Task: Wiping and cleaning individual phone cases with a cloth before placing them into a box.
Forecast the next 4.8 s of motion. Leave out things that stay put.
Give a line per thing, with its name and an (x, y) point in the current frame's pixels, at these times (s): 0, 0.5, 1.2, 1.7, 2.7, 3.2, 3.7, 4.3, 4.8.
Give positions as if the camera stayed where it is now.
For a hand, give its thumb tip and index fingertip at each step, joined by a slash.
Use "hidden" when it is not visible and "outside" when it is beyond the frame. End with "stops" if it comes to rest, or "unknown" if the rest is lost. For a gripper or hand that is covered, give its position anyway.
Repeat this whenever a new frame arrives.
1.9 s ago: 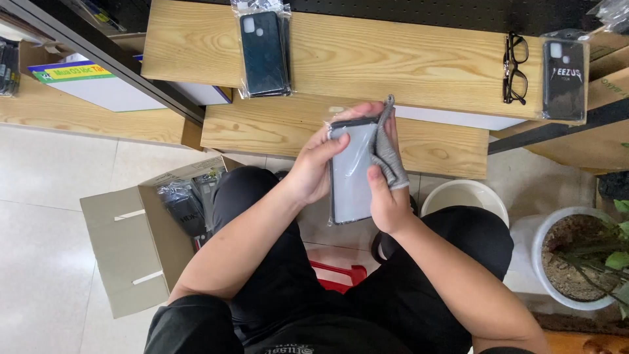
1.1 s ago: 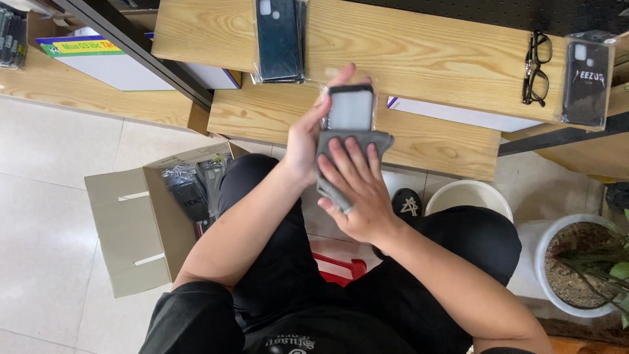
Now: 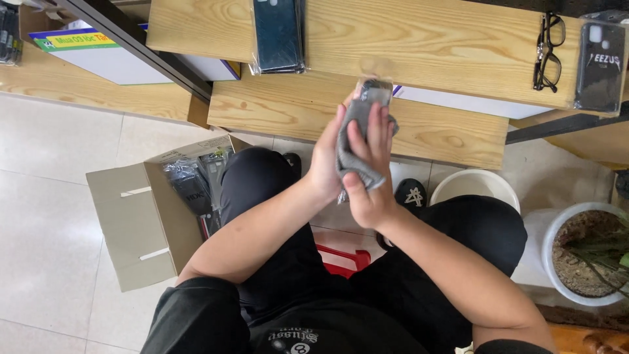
white and yellow printed phone case in plastic sleeve: (366, 123) (374, 129) (355, 86) (349, 85) (374, 101) (372, 206) (172, 172) (213, 174) (218, 169)
gray cleaning cloth: (356, 143) (435, 109) (405, 149) (401, 145) (368, 135) (456, 131) (442, 162) (426, 197) (434, 197)
left hand: (348, 106)/(371, 85) (371, 141)/(373, 92) (366, 106)/(364, 83) (361, 108)/(366, 91) (320, 91)/(382, 93) (365, 194)/(388, 169) (172, 160)/(175, 161) (213, 175)/(204, 168) (219, 175)/(204, 166)
right hand: (349, 179)/(351, 123) (481, 94)/(462, 72) (414, 147)/(414, 104) (400, 152)/(412, 105) (331, 184)/(333, 135) (506, 129)/(485, 100) unknown

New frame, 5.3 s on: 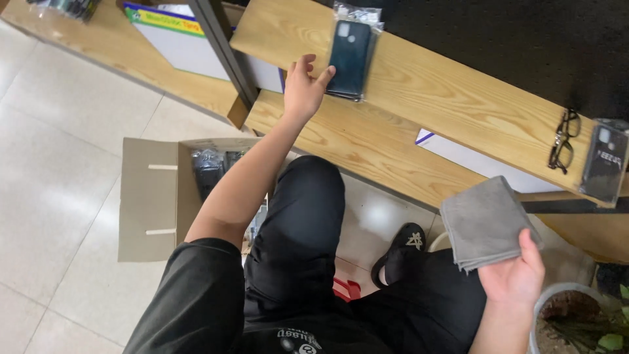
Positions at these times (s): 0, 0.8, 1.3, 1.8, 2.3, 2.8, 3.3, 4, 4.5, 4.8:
gray cleaning cloth: (486, 222) (493, 234) (488, 207) (454, 212) (473, 180) (431, 192) (415, 199) (482, 187) (427, 195) (452, 187)
dark teal phone case in plastic sleeve: (349, 59) (362, 61) (477, 169) (442, 180) (439, 221) (459, 172) (437, 165) (440, 198) (468, 173) (447, 213)
left hand: (330, 70)/(315, 63) (342, 60)/(341, 59) (429, 169)/(444, 150) (418, 168)/(431, 162) (431, 194)/(450, 183) (407, 160)/(445, 166) (398, 153)/(427, 152) (424, 178)/(436, 153) (414, 166)/(438, 149) (428, 180)/(450, 161)
right hand: (526, 231)/(509, 210) (539, 243)/(517, 221) (508, 205)/(485, 188) (457, 196)/(446, 189) (426, 200)/(463, 164) (394, 219)/(411, 179) (377, 228)/(388, 190) (471, 225)/(478, 169) (400, 215)/(420, 176) (425, 206)/(449, 166)

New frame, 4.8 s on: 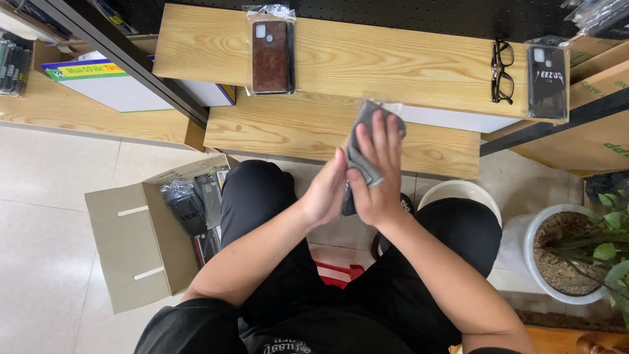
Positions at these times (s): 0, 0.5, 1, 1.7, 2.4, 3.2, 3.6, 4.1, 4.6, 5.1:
gray cleaning cloth: (371, 143) (368, 143) (340, 168) (400, 146) (371, 135) (345, 196) (404, 150) (404, 155) (403, 156) (365, 180)
dark teal phone case in plastic sleeve: (356, 172) (354, 174) (344, 127) (346, 140) (354, 176) (299, 106) (353, 134) (359, 149) (359, 147) (326, 113)
left hand: (342, 144)/(363, 118) (351, 152)/(364, 120) (317, 125)/(326, 97) (333, 128)/(336, 103) (347, 151)/(370, 130) (280, 111)/(278, 85) (361, 160)/(365, 147) (366, 167)/(363, 161) (366, 160)/(363, 154) (344, 135)/(347, 129)
right hand: (353, 170)/(362, 123) (355, 165)/(363, 120) (321, 202)/(319, 162) (394, 151)/(409, 131) (361, 162)/(370, 118) (367, 181)/(335, 161) (436, 142)/(400, 124) (438, 141)/(405, 125) (432, 140)/(400, 127) (389, 162)/(364, 150)

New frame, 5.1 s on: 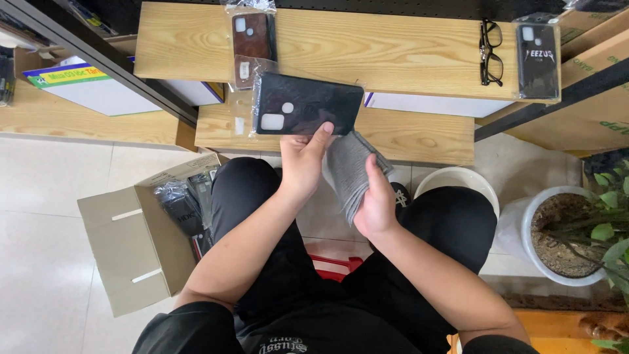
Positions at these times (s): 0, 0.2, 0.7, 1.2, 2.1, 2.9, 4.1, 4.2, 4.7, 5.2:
gray cleaning cloth: (351, 172) (355, 164) (366, 173) (375, 149) (396, 144) (347, 164) (357, 144) (347, 150) (372, 147) (314, 190)
dark teal phone case in plastic sleeve: (308, 105) (296, 101) (326, 115) (304, 110) (328, 134) (313, 127) (343, 174) (340, 165) (355, 177) (314, 121)
left hand: (328, 127)/(330, 121) (319, 122)/(320, 118) (338, 145)/(340, 152) (286, 113)/(301, 101) (309, 126)/(333, 126) (286, 113)/(311, 113) (343, 148)/(354, 118) (338, 146)/(351, 118) (352, 159)/(366, 131) (297, 116)/(298, 84)
right hand: (373, 153)/(349, 141) (390, 144)/(361, 131) (383, 155)/(367, 135) (393, 157)/(377, 138) (399, 163)/(399, 140) (333, 177)/(336, 135) (336, 167)/(346, 115) (330, 178)/(337, 128) (359, 157)/(368, 107) (309, 221)/(298, 177)

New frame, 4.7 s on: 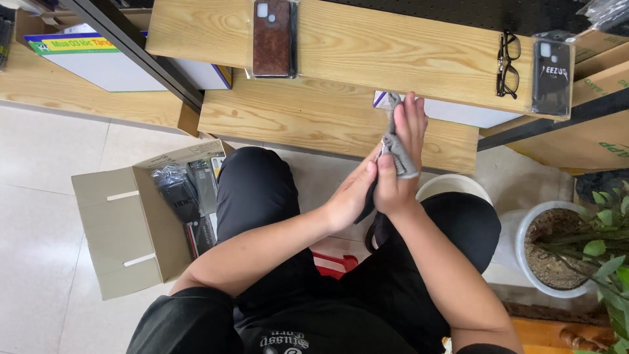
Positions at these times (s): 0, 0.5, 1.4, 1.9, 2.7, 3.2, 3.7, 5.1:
gray cleaning cloth: (398, 148) (335, 186) (385, 131) (335, 176) (330, 190) (368, 171) (333, 197) (375, 162)
dark teal phone case in plastic sleeve: (375, 177) (338, 116) (358, 178) (336, 114) (315, 118) (350, 132) (296, 101) (349, 137)
left hand: (376, 158)/(389, 131) (323, 110)/(325, 77) (364, 147)/(377, 122) (321, 110)/(332, 84) (306, 94)/(308, 66) (351, 129)/(341, 97) (295, 94)/(278, 67) (357, 139)/(351, 101)
right hand: (383, 156)/(397, 107) (328, 217)/(319, 172) (359, 171)/(375, 114) (332, 207)/(327, 162) (340, 208)/(331, 156) (377, 185)/(365, 137) (344, 212)/(320, 173) (398, 187)/(377, 131)

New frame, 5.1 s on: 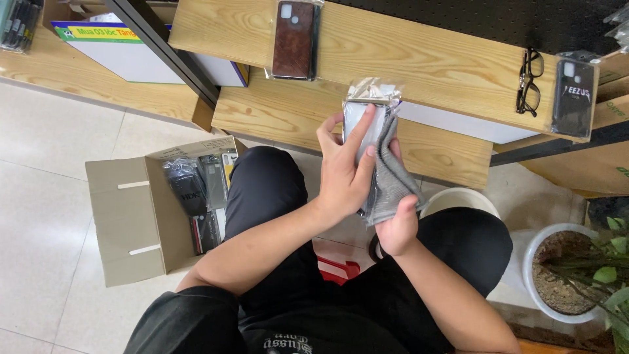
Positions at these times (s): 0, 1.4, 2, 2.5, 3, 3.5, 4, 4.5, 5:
gray cleaning cloth: (390, 172) (376, 184) (386, 180) (344, 211) (344, 199) (423, 143) (442, 138) (339, 185) (425, 150)
dark teal phone case in plastic sleeve: (366, 146) (358, 133) (369, 140) (314, 109) (335, 123) (392, 178) (381, 162) (337, 98) (381, 135)
left hand: (373, 148)/(370, 109) (361, 133)/(353, 92) (374, 144)/(371, 107) (304, 95)/(293, 66) (321, 107)/(330, 85) (396, 165)/(415, 130) (377, 166)/(388, 127) (320, 105)/(319, 60) (387, 164)/(390, 157)
right hand: (412, 200)/(394, 141) (372, 193)/(369, 156) (411, 189)/(385, 146) (360, 217)/(328, 178) (348, 234)/(333, 176) (416, 162)/(426, 110) (439, 171)/(440, 113) (338, 209)/(331, 173) (448, 150)/(415, 131)

